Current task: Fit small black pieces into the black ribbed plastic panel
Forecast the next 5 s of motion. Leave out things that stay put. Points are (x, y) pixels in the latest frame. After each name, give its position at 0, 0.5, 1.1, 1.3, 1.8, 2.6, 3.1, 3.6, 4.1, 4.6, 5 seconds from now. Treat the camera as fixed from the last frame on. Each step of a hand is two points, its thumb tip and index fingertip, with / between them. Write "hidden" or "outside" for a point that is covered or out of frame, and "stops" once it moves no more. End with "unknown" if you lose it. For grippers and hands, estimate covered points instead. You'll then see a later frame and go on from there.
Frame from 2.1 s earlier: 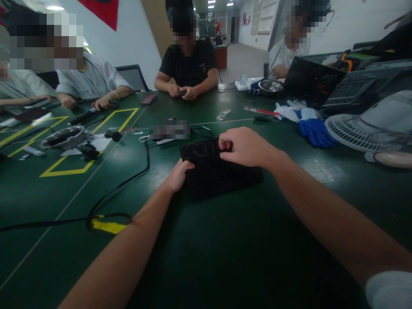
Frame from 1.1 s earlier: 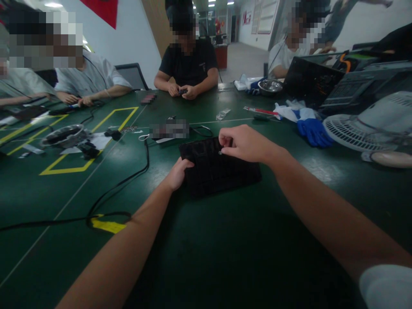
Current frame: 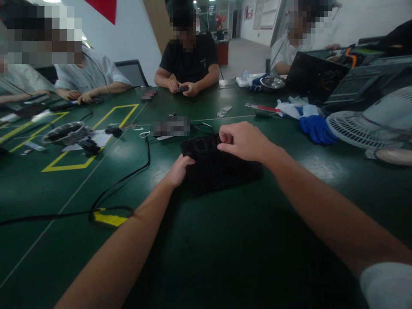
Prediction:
left hand: (192, 161)/(195, 155) (192, 161)/(196, 155) (191, 162)/(195, 156) (191, 162)/(195, 157) (166, 136)/(180, 138) (193, 152)/(200, 151) (192, 151)/(196, 151) (192, 151)/(198, 151) (189, 153)/(197, 154) (190, 152)/(197, 150) (193, 153)/(198, 152)

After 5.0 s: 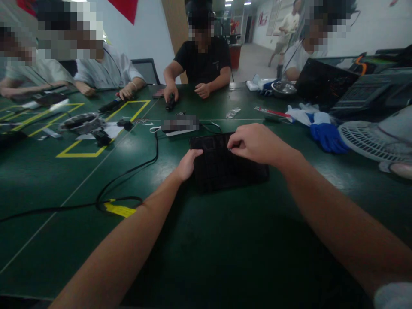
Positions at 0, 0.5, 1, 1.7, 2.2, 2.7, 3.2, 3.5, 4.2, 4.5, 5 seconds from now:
black ribbed plastic panel: (229, 161) (225, 164) (227, 162) (224, 163) (221, 160) (223, 161) (226, 163) (224, 162) (228, 162) (227, 162) (222, 156)
right hand: (234, 150)/(229, 150) (236, 151)/(231, 153) (234, 150)/(229, 147) (234, 148)/(227, 149) (228, 147)/(226, 145) (235, 146)/(227, 148) (232, 149)/(225, 147) (233, 147)/(228, 151) (234, 147)/(232, 151) (230, 150)/(229, 147) (228, 142)/(222, 145)

